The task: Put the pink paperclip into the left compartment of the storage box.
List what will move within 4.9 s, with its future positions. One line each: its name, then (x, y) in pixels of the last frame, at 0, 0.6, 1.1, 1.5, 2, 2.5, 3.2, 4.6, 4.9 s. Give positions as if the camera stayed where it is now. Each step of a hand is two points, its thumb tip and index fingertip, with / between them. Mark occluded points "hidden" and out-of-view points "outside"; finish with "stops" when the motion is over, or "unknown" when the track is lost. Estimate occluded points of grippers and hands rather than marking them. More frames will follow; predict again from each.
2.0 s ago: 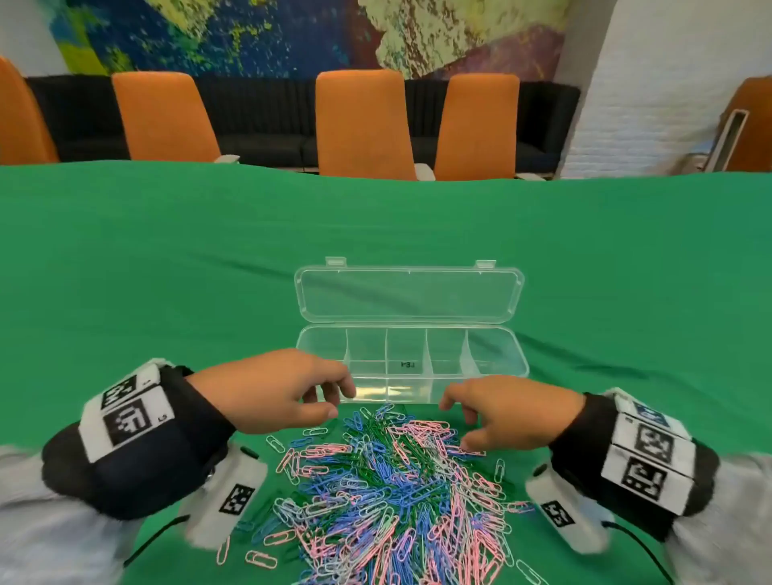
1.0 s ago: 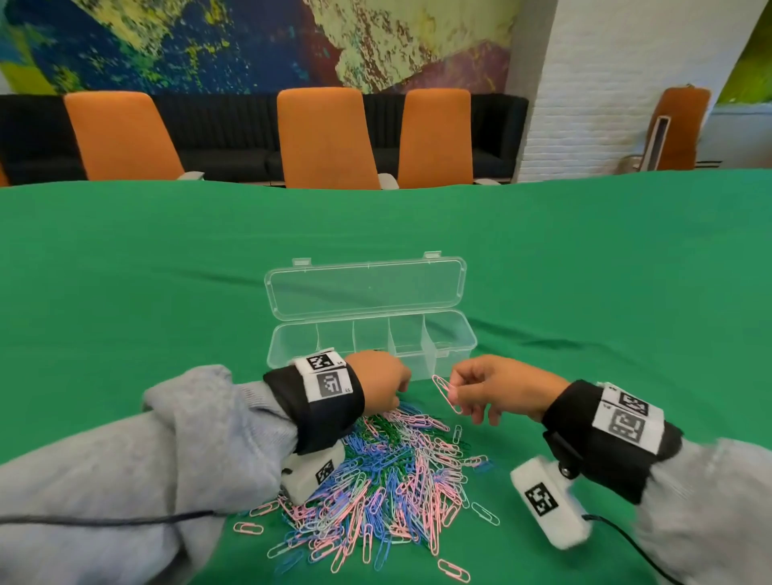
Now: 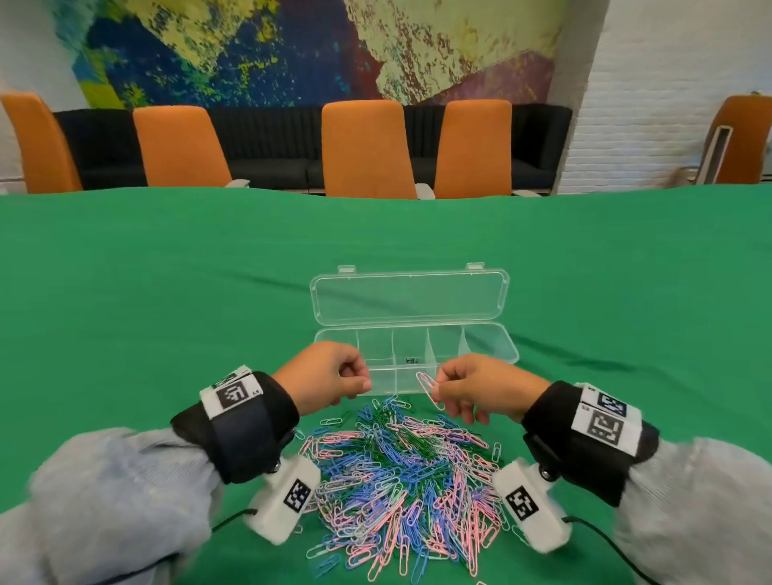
pink paperclip: (428, 388) (330, 371) stops
bunch of lilac-pink paperclips: hidden hidden hidden hidden hidden (445, 437) (393, 455) (393, 467) (393, 468)
left hand: (369, 384)/(364, 385) (300, 326)/(301, 336) (378, 429)/(381, 427) (397, 502)/(420, 453) (428, 502)/(421, 489) (468, 452)/(451, 452) (420, 467)/(415, 449) (392, 433)/(419, 430) (393, 432)/(419, 432)
right hand: (430, 395)/(440, 400) (380, 349)/(384, 355) (452, 453)/(440, 438) (463, 461)/(444, 449) (466, 492)/(454, 482) (458, 453)/(466, 445) (468, 484)/(476, 476) (433, 424)/(433, 423) (485, 512)/(473, 490)

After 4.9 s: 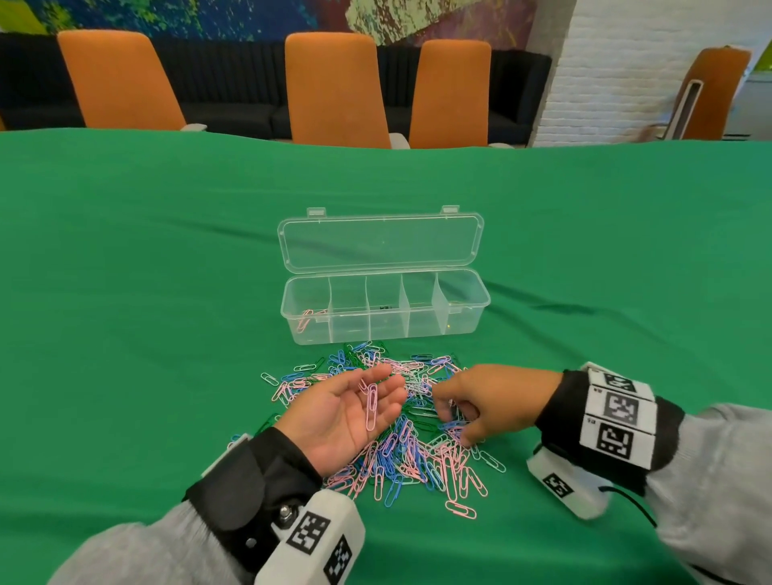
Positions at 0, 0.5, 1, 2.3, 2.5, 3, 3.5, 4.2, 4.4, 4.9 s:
left hand: (370, 372)/(396, 371) (387, 389)/(413, 377) (373, 371)/(407, 374) (361, 368)/(399, 376) (360, 367)/(398, 376) (365, 368)/(400, 378) (353, 364)/(387, 369) stops
right hand: (458, 441)/(447, 423) (455, 381)/(448, 377) (470, 400)/(470, 406) (449, 396)/(447, 397) (452, 413)/(454, 413) (452, 415)/(459, 419) (409, 427)/(426, 424) (406, 388)/(417, 393) (408, 386)/(411, 392) (418, 437)/(422, 430)

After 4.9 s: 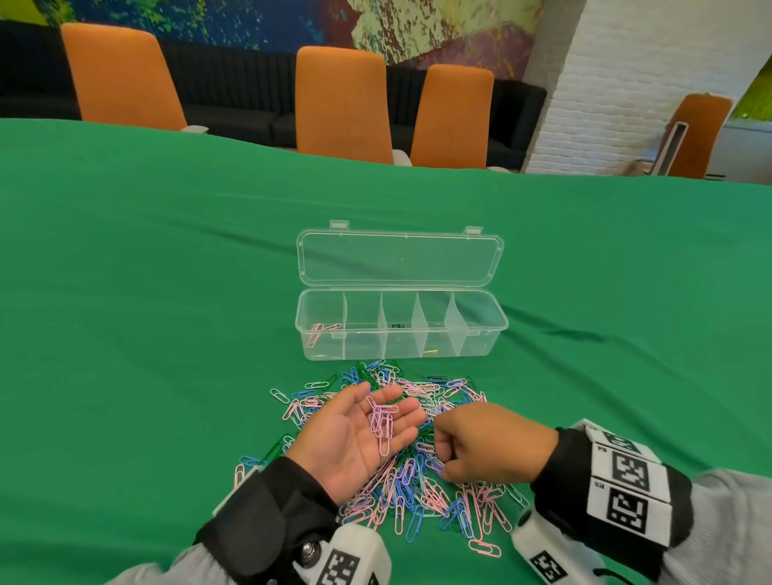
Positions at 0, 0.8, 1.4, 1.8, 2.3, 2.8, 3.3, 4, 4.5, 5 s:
bunch of lilac-pink paperclips: (382, 422) (383, 425) (364, 406) (362, 404) (365, 408) stops
left hand: (370, 384)/(407, 392) (381, 393)/(409, 393) (346, 368)/(385, 374) (347, 368)/(383, 372) (355, 373)/(389, 377) (359, 375)/(390, 378) (355, 373)/(388, 378) stops
right hand: (437, 465)/(445, 458) (454, 420)/(461, 423) (417, 472)/(404, 468) (430, 450)/(423, 457) (450, 453)/(432, 441) (470, 424)/(460, 430) (414, 462)/(420, 460) (423, 447)/(411, 444) (421, 439)/(401, 424) (437, 426)/(437, 427)

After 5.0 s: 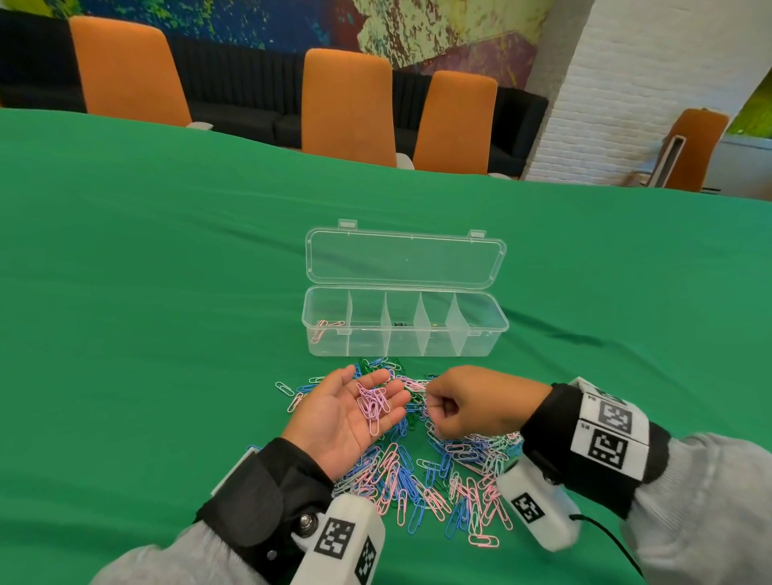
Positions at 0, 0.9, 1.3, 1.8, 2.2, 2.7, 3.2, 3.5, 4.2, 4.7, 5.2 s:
bunch of lilac-pink paperclips: (373, 405) (371, 404) (370, 403) (372, 407) (360, 351) (347, 288) (367, 343) stops
left hand: (356, 367)/(393, 378) (353, 368)/(390, 376) (352, 368)/(389, 376) (358, 370)/(394, 379) (363, 337)/(364, 360) (355, 249)/(358, 262) (356, 240)/(370, 243) (378, 317)/(381, 317) (235, 479)/(251, 452) (245, 481)/(263, 467) (269, 453)/(276, 450)
right hand: (440, 421)/(440, 422) (432, 404)/(440, 414) (419, 420)/(425, 416) (398, 354)/(401, 362) (499, 369)/(492, 370) (505, 361)/(498, 363) (503, 372)/(498, 374) (479, 400)/(477, 396) (327, 484)/(305, 467) (303, 458)/(298, 447) (324, 439)/(327, 445)

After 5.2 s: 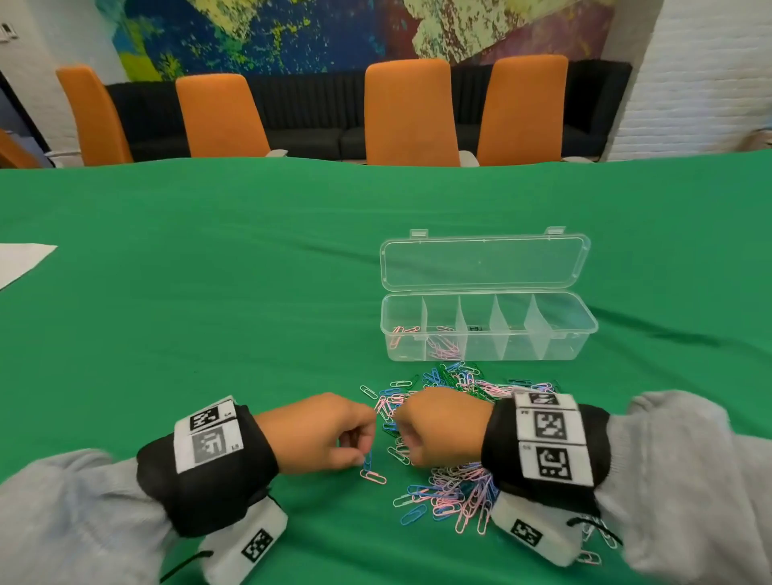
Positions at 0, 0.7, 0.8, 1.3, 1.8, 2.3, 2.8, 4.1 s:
pink paperclip: hidden (453, 343) (430, 307) hidden hidden hidden hidden hidden
left hand: (361, 452)/(367, 450) (386, 462)/(384, 464) (401, 429)/(394, 427) (386, 278)/(394, 287) (360, 372)/(371, 365) (383, 398)/(391, 386) (372, 411)/(371, 403) (388, 401)/(387, 386)
right hand: (410, 442)/(413, 448) (443, 311)/(426, 325) (435, 258)/(417, 278) (508, 281)/(482, 297) (423, 403)/(407, 403) (448, 408)/(444, 411) (401, 404)/(398, 384) (431, 389)/(434, 388)

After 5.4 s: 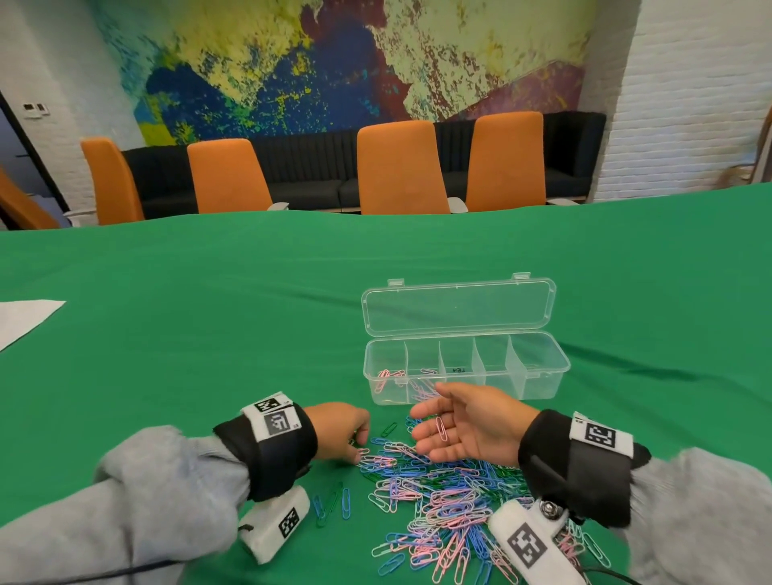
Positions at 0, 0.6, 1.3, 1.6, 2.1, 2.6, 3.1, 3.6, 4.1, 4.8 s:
small bunch of pink paperclips: (442, 429) (430, 406) (389, 424) (378, 356) (387, 381) stops
left hand: (362, 453)/(365, 442) (402, 430)/(390, 416) (376, 395)/(407, 401) (352, 312)/(369, 337) (363, 392)/(373, 398) (388, 466)/(383, 452) (368, 446)/(372, 442) (361, 448)/(367, 442) (359, 456)/(361, 448) (368, 428)/(378, 423)
right hand: (434, 385)/(414, 419) (431, 361)/(408, 388) (440, 338)/(412, 354) (477, 347)/(447, 363) (434, 441)/(419, 440) (419, 447)/(427, 438) (436, 428)/(438, 434) (437, 419)/(413, 403) (400, 434)/(395, 440) (419, 452)/(421, 447)

